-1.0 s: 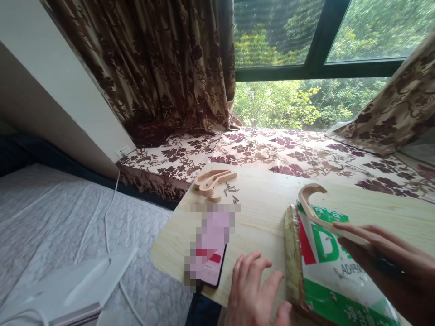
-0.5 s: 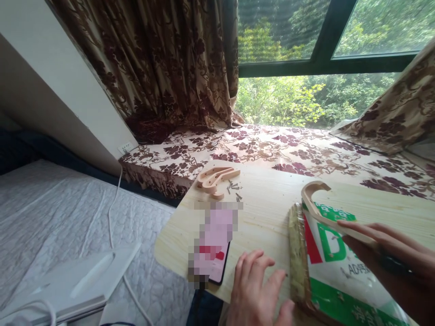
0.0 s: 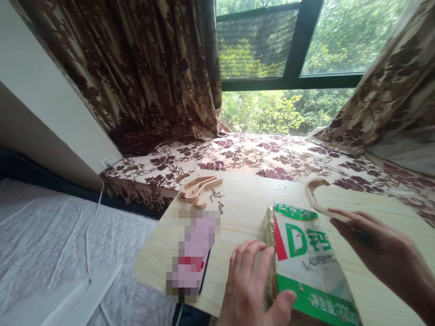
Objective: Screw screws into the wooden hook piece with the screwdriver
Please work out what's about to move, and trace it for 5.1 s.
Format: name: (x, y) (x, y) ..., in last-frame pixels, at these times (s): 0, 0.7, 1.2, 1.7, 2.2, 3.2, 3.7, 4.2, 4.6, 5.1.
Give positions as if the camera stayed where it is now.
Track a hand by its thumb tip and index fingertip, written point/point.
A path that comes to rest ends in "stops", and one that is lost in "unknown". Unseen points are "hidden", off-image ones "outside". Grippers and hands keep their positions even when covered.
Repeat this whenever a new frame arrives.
curved wooden hook: (300, 219) (308, 212) (321, 237) (317, 243) (314, 202) (293, 230) (303, 250) (294, 235) (287, 229) (290, 229)
black-handled screwdriver: (337, 243) (342, 233) (392, 262) (403, 253) (394, 216) (347, 228) (374, 257) (359, 242) (344, 231) (344, 233)
green and white wrapped block: (308, 264) (297, 274) (300, 274) (292, 274) (300, 276) (297, 273) stops
left hand: (292, 294)/(275, 254) outside/(287, 271) (288, 279)/(282, 235) (284, 247)/(273, 209) (268, 224)/(256, 204) (271, 234)/(272, 222) (279, 253)/(278, 245) (267, 241)/(269, 224) (265, 235)/(264, 221) (265, 237)/(259, 222)

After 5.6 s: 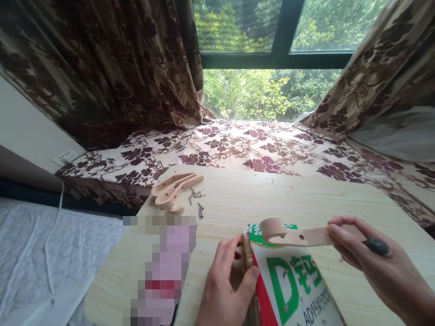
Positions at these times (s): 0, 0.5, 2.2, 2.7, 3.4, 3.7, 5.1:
curved wooden hook: (296, 237) (285, 245) (278, 243) (278, 244) (277, 241) (275, 239) (292, 237)
black-handled screwdriver: (373, 245) (357, 253) (332, 247) (333, 246) (329, 243) (325, 241) (323, 237)
small metal screw: hidden hidden hidden hidden (216, 199) (267, 219) (300, 222)
left hand: (254, 265)/(246, 237) (253, 248)/(251, 226) (205, 203)/(204, 193) unknown
right hand: (327, 225)/(328, 229) (317, 231)/(316, 234) (307, 234)/(309, 235) (305, 232)/(307, 235) (304, 229)/(307, 231) (303, 229)/(305, 231) (302, 228)/(305, 228)

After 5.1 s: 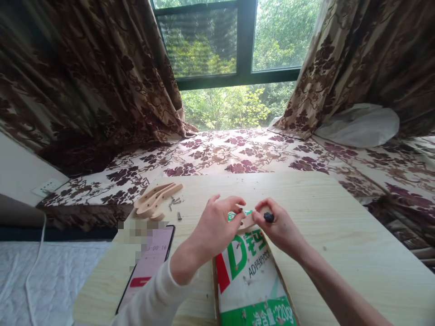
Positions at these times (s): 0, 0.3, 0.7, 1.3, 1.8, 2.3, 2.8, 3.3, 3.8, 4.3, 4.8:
curved wooden hook: (247, 222) (244, 222) (246, 222) (248, 222) (249, 222) (250, 219) (247, 223) (247, 222) (247, 220) (247, 221) (234, 225)
black-handled screwdriver: (268, 217) (268, 217) (268, 218) (268, 217) (268, 217) (317, 195) (268, 210) (264, 208) (259, 206) (253, 203) (258, 205)
small metal screw: (243, 207) (242, 217) (241, 222) hidden hidden hidden hidden hidden hidden (240, 218) (240, 223)
left hand: (244, 214)/(249, 210) (239, 218)/(244, 222) (240, 220)/(245, 225) (243, 218)/(242, 227) (245, 217)/(241, 228) (242, 219)/(241, 230) (245, 219)/(240, 230) (246, 218)/(239, 228) (242, 220)/(236, 228) (240, 219)/(237, 227) (207, 232)/(205, 208)
right hand: (252, 214)/(257, 213) (253, 213)/(257, 214) (254, 213)/(257, 213) (253, 213)/(257, 213) (253, 213)/(257, 213) (302, 177)/(292, 181) (254, 203)/(260, 215) (252, 204)/(256, 214) (250, 203)/(254, 212) (246, 200)/(250, 208) (250, 199)/(254, 209)

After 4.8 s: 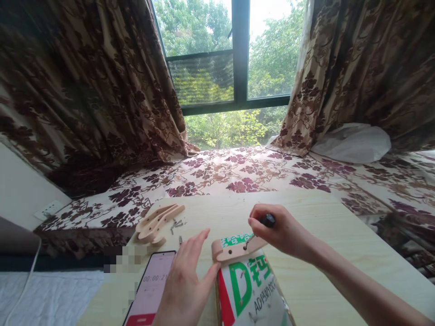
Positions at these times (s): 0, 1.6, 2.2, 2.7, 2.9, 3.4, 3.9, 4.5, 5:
black-handled screwdriver: (260, 228) (256, 228) (252, 221) (247, 221) (250, 224) (248, 218) (248, 225) stops
right hand: (252, 222)/(257, 232) (247, 223)/(253, 233) (241, 222)/(248, 229) (248, 233)/(243, 228) (253, 231)/(248, 229) (247, 228)/(248, 226) (254, 228)/(252, 228) (252, 224)/(252, 229) (251, 229)/(246, 225)

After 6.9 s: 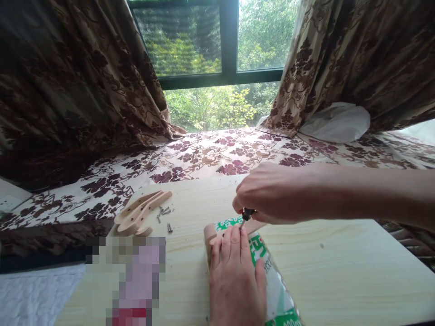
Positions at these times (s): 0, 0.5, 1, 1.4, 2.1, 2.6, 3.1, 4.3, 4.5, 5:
black-handled screwdriver: (247, 213) (246, 211) (245, 207) (242, 208) (242, 204) (245, 210) (242, 206) (246, 205) (243, 211) (244, 208)
right hand: (258, 206)/(255, 215) (254, 210)/(249, 212) (249, 215)/(254, 213) (244, 210)/(250, 213) (240, 210)/(245, 209) (251, 208)/(256, 212) (249, 207)/(248, 213) (251, 208)/(244, 210) (253, 209)/(251, 215) (251, 209)/(244, 211)

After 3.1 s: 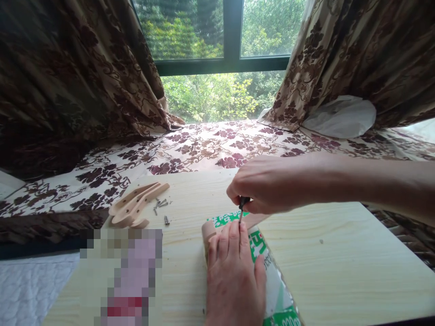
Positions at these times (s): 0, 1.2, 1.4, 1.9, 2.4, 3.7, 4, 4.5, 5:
left hand: (259, 254)/(245, 223) (259, 253)/(245, 223) (257, 252)/(244, 223) (252, 250)/(243, 224) (251, 250)/(244, 224) (256, 253)/(244, 223) (255, 253)/(245, 224) (254, 251)/(244, 225) (252, 251)/(243, 225)

